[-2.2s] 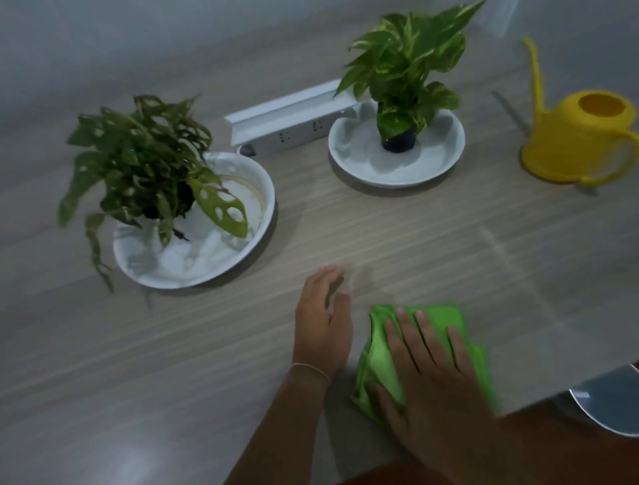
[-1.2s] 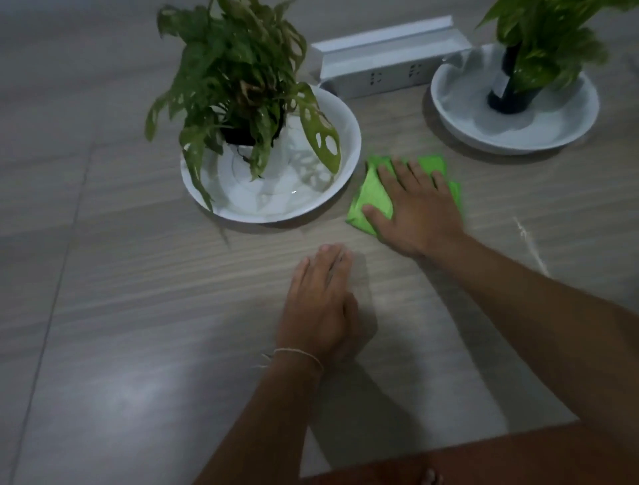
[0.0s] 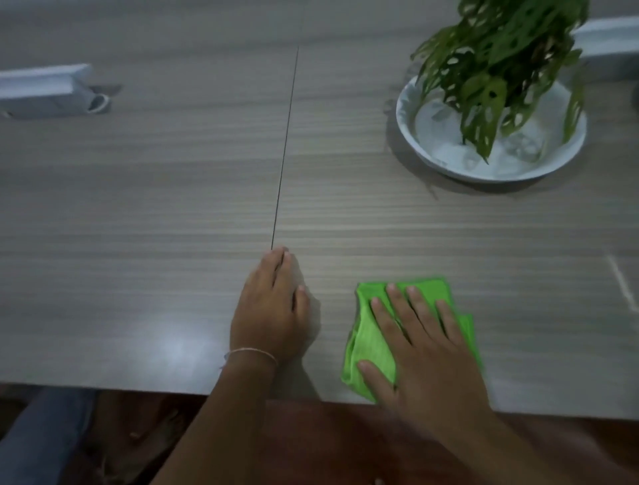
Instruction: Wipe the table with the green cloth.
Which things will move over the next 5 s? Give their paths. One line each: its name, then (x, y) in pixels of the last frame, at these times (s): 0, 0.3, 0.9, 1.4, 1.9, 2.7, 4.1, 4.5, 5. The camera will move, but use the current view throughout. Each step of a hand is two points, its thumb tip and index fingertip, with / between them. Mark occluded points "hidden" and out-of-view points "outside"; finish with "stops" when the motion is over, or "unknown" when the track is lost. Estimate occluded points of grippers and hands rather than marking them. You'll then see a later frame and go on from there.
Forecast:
green cloth: (409, 337) (372, 236) (338, 165) (447, 292) outside (615, 135) (460, 313) (537, 244) (512, 319)
left hand: (296, 289)/(284, 258) (300, 289)/(281, 254) (298, 286)/(284, 256) (305, 293)/(284, 262) (617, 268)/(570, 236) (620, 273)/(580, 234) (337, 287)/(323, 269) (345, 288)/(324, 268) (343, 293)/(326, 267)
right hand: (364, 364)/(379, 304) (330, 255)/(348, 210) (302, 174)/(321, 144) (407, 310)/(415, 260) outside (584, 137)/(589, 110) (420, 338)/(426, 283) (491, 250)/(510, 214) (470, 337)/(477, 283)

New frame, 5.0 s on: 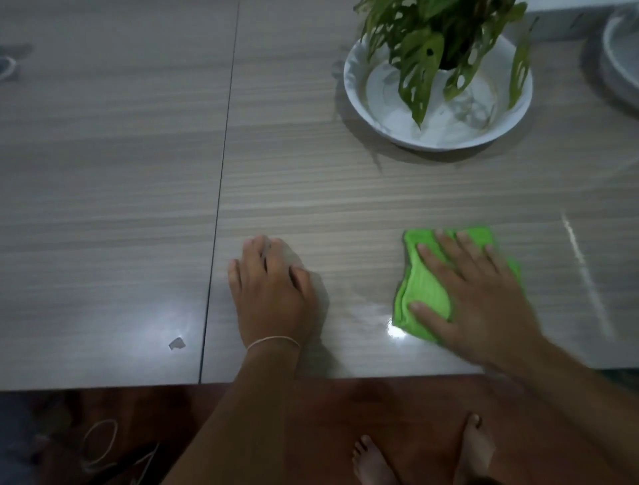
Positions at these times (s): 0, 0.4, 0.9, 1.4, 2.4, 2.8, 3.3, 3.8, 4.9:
green cloth: (455, 285) (418, 323) (365, 260) (330, 193) (506, 272) outside (571, 115) (570, 113) outside
left hand: (291, 270)/(274, 244) (292, 271)/(274, 243) (283, 266)/(276, 243) (286, 262)/(271, 238) (322, 264)/(302, 243) (547, 199)/(517, 173) (545, 200)/(511, 171) (545, 202)/(510, 174) outside
right hand: (415, 305)/(426, 252) (380, 359)/(378, 297) (327, 290)/(330, 240) (292, 213)/(301, 173) (464, 292)/(472, 243) (624, 246)/(634, 207) (540, 120)/(545, 86) (543, 114)/(548, 83) outside

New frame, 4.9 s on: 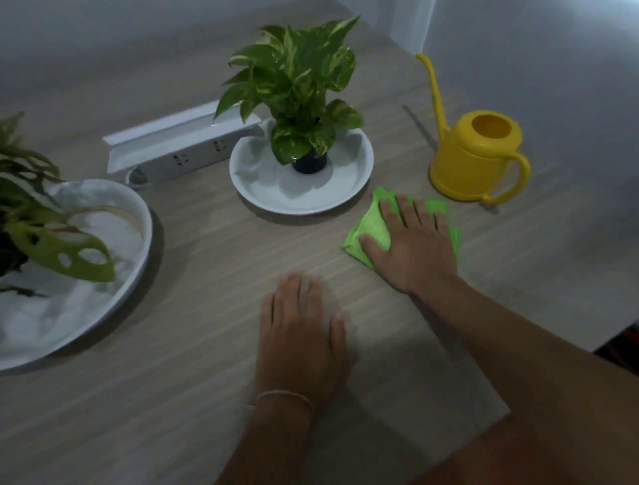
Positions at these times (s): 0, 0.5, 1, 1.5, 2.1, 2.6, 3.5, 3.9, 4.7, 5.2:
green cloth: (404, 230) (415, 280) (562, 293) (588, 215) (376, 402) outside outside outside outside outside
left hand: (335, 316)/(312, 284) (332, 320)/(311, 286) (384, 338)/(371, 299) (384, 340)/(371, 299) (189, 463)/(179, 404) outside outside outside outside outside
right hand: (364, 234)/(385, 200) (372, 288)/(395, 249) (513, 284)/(544, 255) (545, 204)/(576, 190) (321, 413)/(356, 352) outside outside outside outside outside

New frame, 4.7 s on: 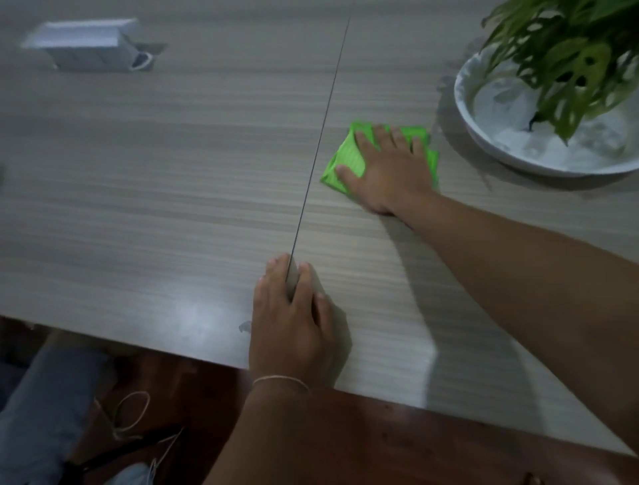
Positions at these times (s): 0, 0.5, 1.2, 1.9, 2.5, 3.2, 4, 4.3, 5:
green cloth: (382, 160) (436, 274) outside outside outside outside outside outside outside
left hand: (316, 296)/(305, 269) (319, 301)/(306, 273) outside outside/(634, 233) outside/(633, 229) outside/(629, 230) outside/(633, 231) outside/(629, 230) outside/(627, 229)
right hand: (338, 168)/(361, 135) (393, 298)/(403, 245) outside outside outside outside outside outside outside

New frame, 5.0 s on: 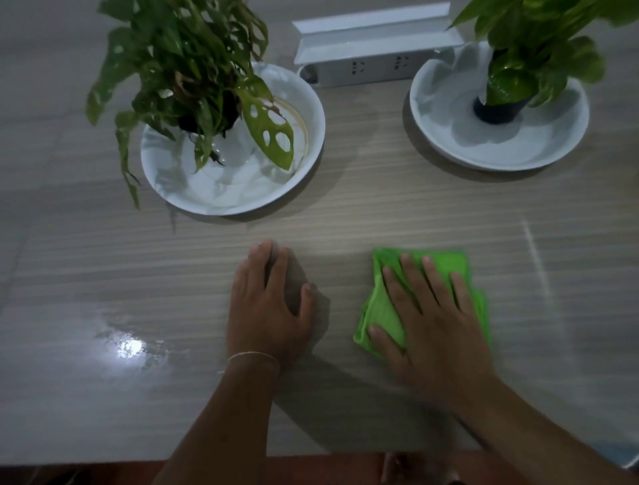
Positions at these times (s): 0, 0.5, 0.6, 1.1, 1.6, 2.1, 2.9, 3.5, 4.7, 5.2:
green cloth: (422, 301) (383, 167) (384, 173) (358, 300) (138, 327) (90, 174) (119, 373) (104, 144) (368, 166) (374, 204)
left hand: (305, 285)/(278, 250) (304, 286)/(281, 252) (304, 286)/(281, 251) (256, 295)/(257, 263) (21, 332)/(30, 303) (29, 332)/(11, 288) (19, 332)/(33, 300) (46, 332)/(31, 297) (264, 266)/(254, 233) (292, 255)/(283, 222)
right hand: (376, 326)/(392, 271) (341, 177)/(362, 138) (344, 187)/(365, 148) (312, 317)/(341, 267) (92, 359)/(123, 296) (36, 192)/(79, 152) (82, 411)/(101, 344) (58, 160)/(87, 126) (329, 174)/(358, 139) (333, 222)/(353, 181)

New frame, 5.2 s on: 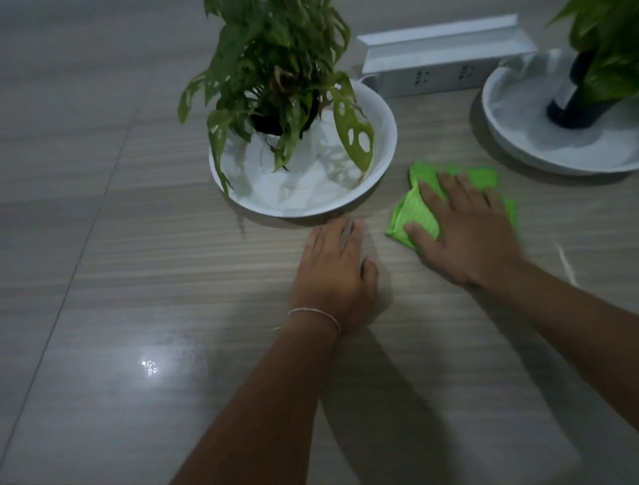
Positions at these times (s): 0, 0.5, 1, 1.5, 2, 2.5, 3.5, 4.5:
green cloth: (452, 207) (320, 330) (158, 334) (411, 364) outside outside outside (521, 280)
left hand: (366, 260)/(353, 225) (207, 308)/(206, 275) (93, 327)/(105, 301) (167, 304)/(167, 288) (569, 271)/(536, 239) outside/(605, 229) (531, 233)/(499, 195) (393, 280)/(382, 244)
right hand: (409, 226)/(423, 185) (271, 359)/(298, 300) (114, 369)/(132, 310) (362, 386)/(384, 324) outside outside (625, 268)/outside (454, 302)/(477, 252)

